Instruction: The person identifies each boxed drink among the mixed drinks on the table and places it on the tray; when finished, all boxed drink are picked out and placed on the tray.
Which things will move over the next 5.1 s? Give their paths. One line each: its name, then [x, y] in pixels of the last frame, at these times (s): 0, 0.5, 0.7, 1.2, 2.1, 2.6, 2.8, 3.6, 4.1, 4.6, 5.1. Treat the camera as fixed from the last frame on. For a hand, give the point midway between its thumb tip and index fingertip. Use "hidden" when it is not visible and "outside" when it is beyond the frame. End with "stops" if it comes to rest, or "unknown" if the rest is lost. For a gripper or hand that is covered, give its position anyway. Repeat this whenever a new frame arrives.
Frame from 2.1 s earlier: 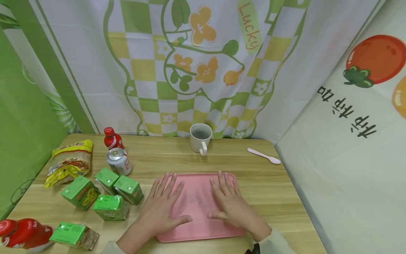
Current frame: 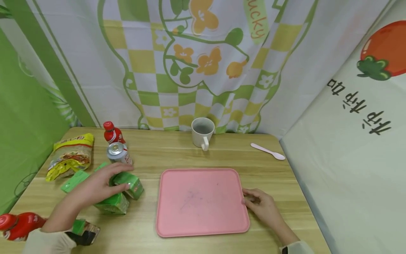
small green juice carton with straw: [130, 186] [133, 185] [136, 184] [138, 184] [153, 176] [177, 174] [182, 174] [181, 174] [178, 174] stops
left hand: [137, 176] [140, 180] [144, 178] [146, 175] [160, 172] [183, 170] [187, 170] [188, 169] [187, 167] [171, 173] [132, 186]

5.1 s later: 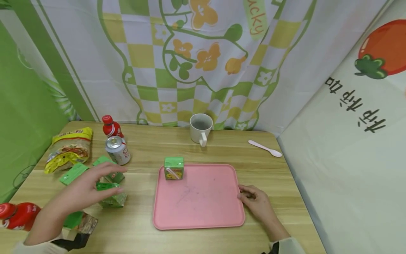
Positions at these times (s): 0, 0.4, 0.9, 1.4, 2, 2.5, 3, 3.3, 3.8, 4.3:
bright green drink carton: [112, 197] [109, 195] [108, 193] [108, 194] [134, 182] [198, 170] [209, 164] [206, 164] stops
left hand: [130, 179] [123, 183] [120, 189] [118, 190] [140, 178] [204, 165] [216, 160] [214, 159] stops

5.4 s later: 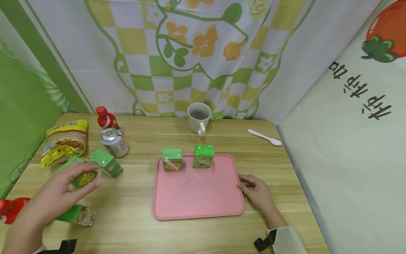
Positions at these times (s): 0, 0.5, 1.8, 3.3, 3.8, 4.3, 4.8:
green and brown drink carton: [78, 214] [72, 212] [73, 211] [149, 188] [170, 182] stops
left hand: [108, 174] [86, 197] [86, 204] [157, 184] [178, 178] stops

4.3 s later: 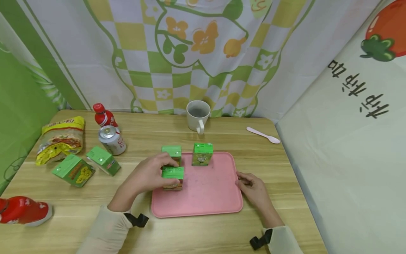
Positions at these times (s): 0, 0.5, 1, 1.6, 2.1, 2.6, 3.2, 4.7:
light green juice carton with straw: [104, 161] [104, 161] [104, 161] [104, 161] [104, 161] [105, 161] [106, 164] [108, 169]
left hand: [182, 174] [180, 175] [180, 174] [172, 170] [133, 160] [110, 158] [109, 156] [115, 162]

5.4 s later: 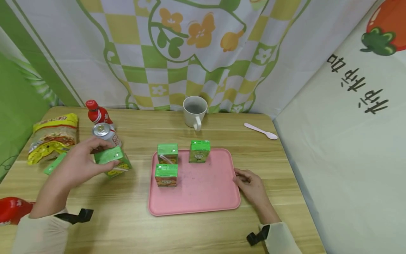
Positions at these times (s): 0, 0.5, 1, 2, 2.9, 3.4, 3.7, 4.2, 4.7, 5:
light green juice carton with straw: [114, 162] [144, 145] [192, 152] [203, 168] [202, 169] stops
green carton with yellow flowers: [56, 165] [56, 165] [56, 165] [56, 165] [56, 165] [56, 165] [56, 165] [56, 165] [56, 165] [64, 168]
left hand: [121, 155] [154, 141] [200, 148] [211, 164] [210, 163] [136, 148] [83, 159] [58, 162] [59, 163] [67, 160]

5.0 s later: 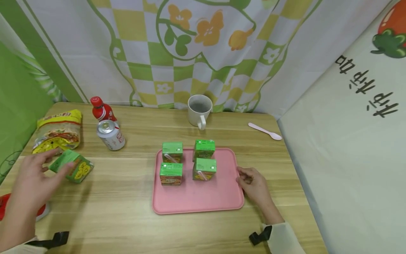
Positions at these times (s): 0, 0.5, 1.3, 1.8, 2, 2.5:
green carton with yellow flowers: [72, 167] [73, 166] [80, 169] [96, 164] [117, 165] [176, 184]
left hand: [72, 157] [77, 156] [84, 160] [101, 156] [122, 159] [185, 181]

